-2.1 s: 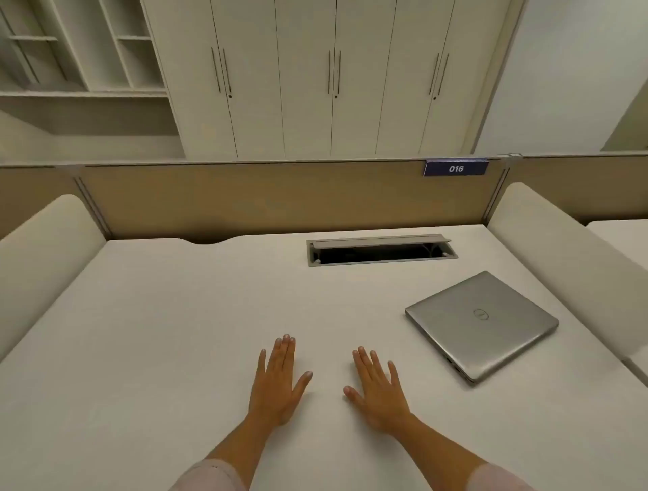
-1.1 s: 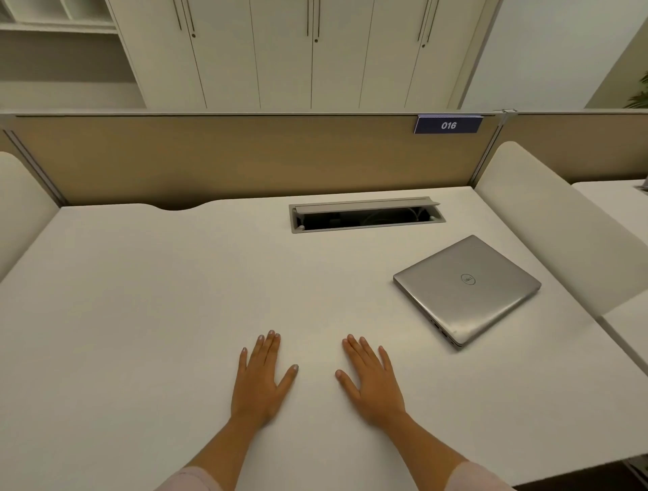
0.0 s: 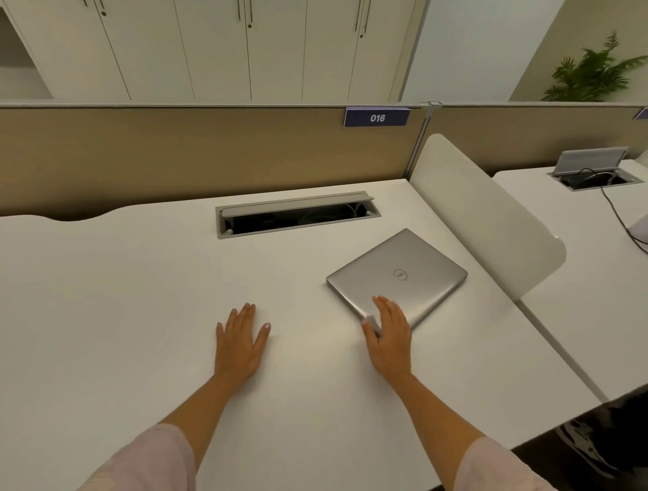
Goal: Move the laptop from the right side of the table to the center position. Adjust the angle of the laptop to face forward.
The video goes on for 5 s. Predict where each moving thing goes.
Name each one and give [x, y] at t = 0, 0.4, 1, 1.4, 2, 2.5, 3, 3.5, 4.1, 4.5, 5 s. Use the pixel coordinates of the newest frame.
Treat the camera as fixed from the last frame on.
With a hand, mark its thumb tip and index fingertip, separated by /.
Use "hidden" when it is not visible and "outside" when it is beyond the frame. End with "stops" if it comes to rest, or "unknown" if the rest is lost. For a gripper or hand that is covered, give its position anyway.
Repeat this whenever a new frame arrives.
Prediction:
silver Dell laptop: [400, 276] [400, 276] [405, 277] [409, 288] [400, 300] [323, 306] [256, 323] [248, 326] [251, 327] [246, 327] [252, 328]
left hand: [264, 325]/[250, 305] [332, 285]/[316, 269] [353, 272]/[338, 281] [362, 282]/[343, 300] [362, 303]/[345, 333] [279, 328]/[269, 368] [209, 360]/[202, 407] [203, 363]/[188, 409] [202, 349]/[191, 381] [218, 307]/[201, 321] [217, 305]/[205, 319]
right hand: [367, 320]/[376, 299] [401, 320]/[432, 305] [404, 324]/[436, 310] [424, 317]/[448, 315] [423, 314]/[441, 318] [346, 316]/[359, 312] [286, 327]/[297, 317] [274, 332]/[298, 319] [277, 347]/[298, 316] [257, 395]/[280, 337] [280, 415]/[287, 350]

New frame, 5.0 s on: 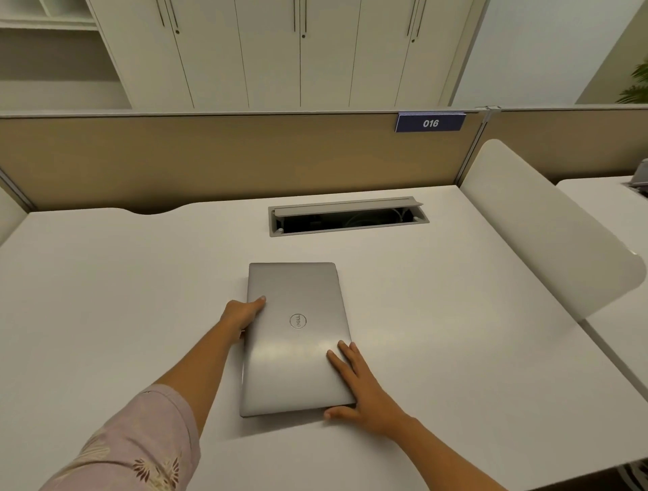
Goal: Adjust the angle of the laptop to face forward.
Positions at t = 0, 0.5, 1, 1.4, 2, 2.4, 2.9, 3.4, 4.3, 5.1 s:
silver Dell laptop: [298, 323] [286, 330] [290, 333] [290, 334] [291, 333] [293, 337] [295, 323] stops
left hand: [267, 298]/[255, 311] [244, 338]/[238, 350] [253, 354]/[250, 380] [231, 339]/[220, 361] [245, 309]/[216, 313] [235, 293]/[227, 309] [232, 304]/[221, 320] [234, 314]/[219, 325] [281, 369]/[274, 330] [281, 419]/[276, 374]
right hand: [322, 409]/[331, 348] [348, 382]/[342, 339] [368, 349]/[352, 319] [377, 342]/[373, 315] [351, 367]/[369, 351] [353, 348]/[368, 341] [367, 286]/[368, 298] [360, 295]/[362, 296] [321, 363]/[318, 335] [291, 427]/[291, 380]

